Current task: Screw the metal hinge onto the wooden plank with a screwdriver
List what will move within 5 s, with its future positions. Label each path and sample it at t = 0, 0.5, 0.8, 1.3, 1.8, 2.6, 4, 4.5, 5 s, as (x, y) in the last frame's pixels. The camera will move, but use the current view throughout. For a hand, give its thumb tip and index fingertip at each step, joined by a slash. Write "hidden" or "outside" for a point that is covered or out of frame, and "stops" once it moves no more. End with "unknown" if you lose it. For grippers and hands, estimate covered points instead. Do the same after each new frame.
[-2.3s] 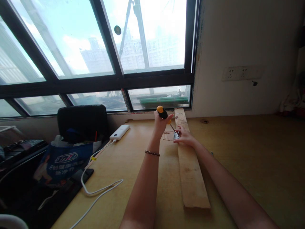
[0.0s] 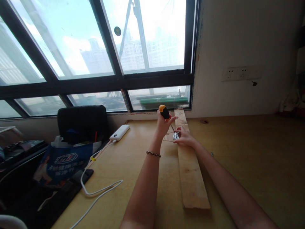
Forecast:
left hand: (176, 117)/(166, 112) (176, 119)/(168, 108) (171, 117)/(167, 113) (174, 117)/(168, 115) (173, 116)/(170, 113) (176, 119)/(170, 116) (175, 118)/(171, 116) (178, 114)/(171, 117) (177, 120)/(175, 116)

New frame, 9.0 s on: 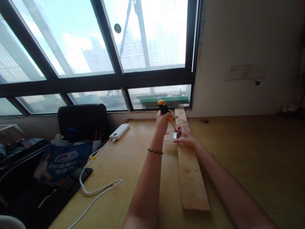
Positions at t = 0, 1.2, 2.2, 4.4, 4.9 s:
yellow and black screwdriver: (167, 114) (159, 112) (167, 114) stops
left hand: (170, 115)/(170, 113) (163, 114)/(162, 111) (170, 116)/(169, 112) (177, 114)/(165, 110) (173, 113)/(168, 110)
right hand: (174, 142)/(178, 130) (177, 140)/(180, 125) (179, 139)/(183, 125) stops

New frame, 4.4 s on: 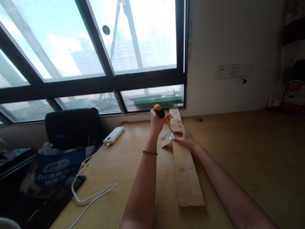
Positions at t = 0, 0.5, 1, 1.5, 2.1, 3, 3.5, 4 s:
left hand: (170, 115)/(158, 111) (166, 114)/(161, 111) (169, 115)/(160, 111) (168, 113)/(164, 112) (166, 115)/(161, 116) (168, 114)/(163, 115) (168, 116)/(163, 115) (169, 114)/(166, 113)

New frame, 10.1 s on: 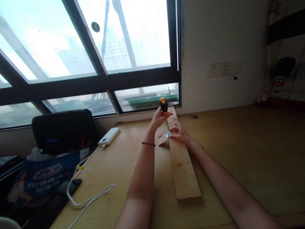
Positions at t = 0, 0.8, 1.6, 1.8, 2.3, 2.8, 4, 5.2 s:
left hand: (171, 115)/(168, 110) (172, 113)/(171, 112) (169, 114)/(167, 111) (169, 113)/(170, 112) (174, 115)/(170, 114) (172, 114)/(171, 114) (172, 115)/(169, 118) (171, 117)/(171, 113)

